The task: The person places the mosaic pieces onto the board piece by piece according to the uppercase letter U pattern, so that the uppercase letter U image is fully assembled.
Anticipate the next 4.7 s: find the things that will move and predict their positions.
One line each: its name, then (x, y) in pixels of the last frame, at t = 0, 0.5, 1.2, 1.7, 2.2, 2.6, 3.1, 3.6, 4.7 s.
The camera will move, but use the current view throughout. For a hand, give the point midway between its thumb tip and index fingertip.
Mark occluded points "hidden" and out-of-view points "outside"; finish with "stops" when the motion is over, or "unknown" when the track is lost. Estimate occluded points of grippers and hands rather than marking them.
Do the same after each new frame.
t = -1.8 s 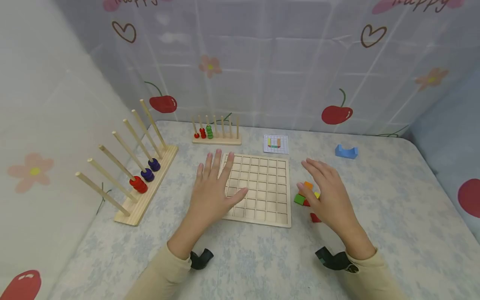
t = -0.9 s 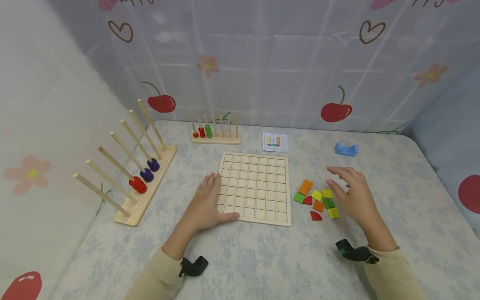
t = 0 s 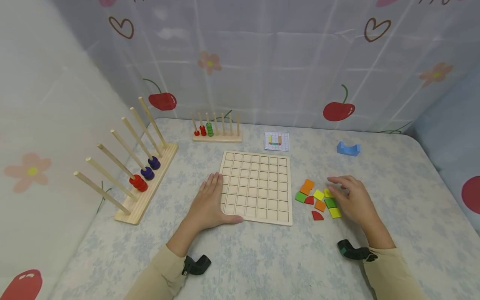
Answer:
yellow square tile: (328, 193) (327, 192) (330, 191) (308, 177) (275, 167) (257, 166) (241, 163) stops
right hand: (331, 184) (328, 190) (329, 191) (309, 174) (277, 164) (258, 162) (242, 159) (237, 160) (246, 163)

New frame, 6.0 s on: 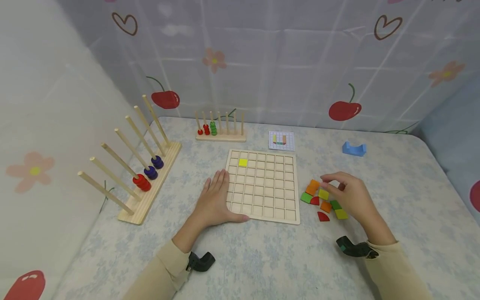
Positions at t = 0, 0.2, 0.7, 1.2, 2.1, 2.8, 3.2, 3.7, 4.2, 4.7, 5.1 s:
yellow square tile: (324, 194) (324, 194) (324, 194) (323, 194) (321, 193) (324, 193) (319, 187) (295, 173) (265, 167) (246, 167) (241, 167)
right hand: (323, 182) (325, 184) (327, 186) (326, 189) (324, 192) (323, 193) (319, 187) (295, 172) (265, 167) (247, 166) (241, 167)

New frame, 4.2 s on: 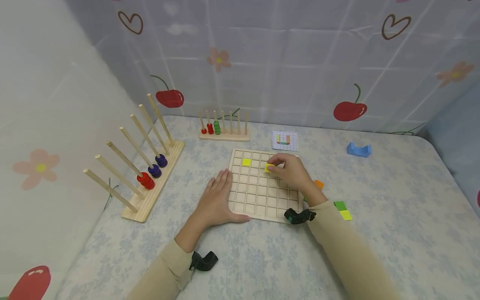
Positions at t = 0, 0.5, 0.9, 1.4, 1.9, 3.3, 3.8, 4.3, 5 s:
yellow square tile: (269, 167) (249, 166) (244, 167) stops
right hand: (269, 167) (250, 165) (244, 166) (244, 169) (248, 172) (351, 206) (349, 213) (344, 215) (354, 215)

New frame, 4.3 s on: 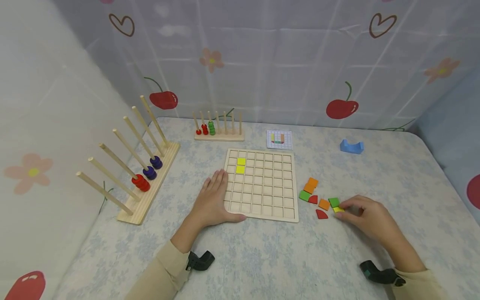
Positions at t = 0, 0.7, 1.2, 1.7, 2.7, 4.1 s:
yellow square tile: (338, 210) (348, 209) (343, 202) (307, 186) (242, 176) (239, 177)
right hand: (339, 212) (348, 211) (344, 203) (309, 187) (244, 175) (247, 177)

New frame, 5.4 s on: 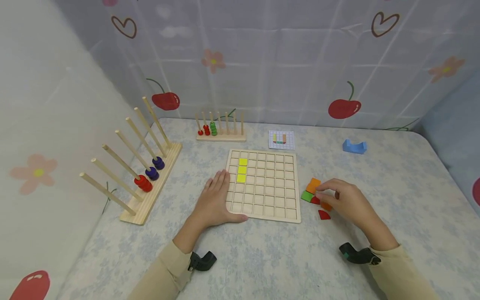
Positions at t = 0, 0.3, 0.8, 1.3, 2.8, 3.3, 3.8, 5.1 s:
red quarter-circle tile: (316, 200) (316, 201) (315, 199) (315, 198) (273, 185) (246, 186) (239, 184) (240, 186)
right hand: (319, 195) (318, 198) (317, 201) (318, 201) (272, 184) (244, 184) (237, 183) (242, 190)

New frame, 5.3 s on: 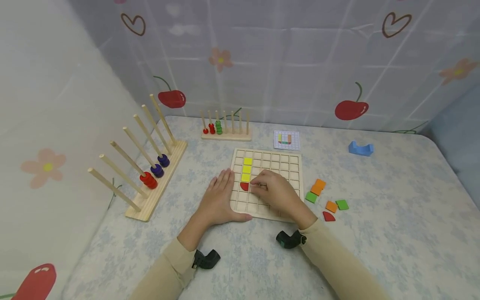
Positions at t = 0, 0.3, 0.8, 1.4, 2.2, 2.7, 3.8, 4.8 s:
green square tile: (311, 197) (311, 197) (311, 197) (310, 197) (313, 200) (314, 201) (264, 185) (255, 185)
right hand: (253, 188) (274, 188) (306, 192) (312, 196) (313, 201) (315, 202) (264, 185) (254, 187)

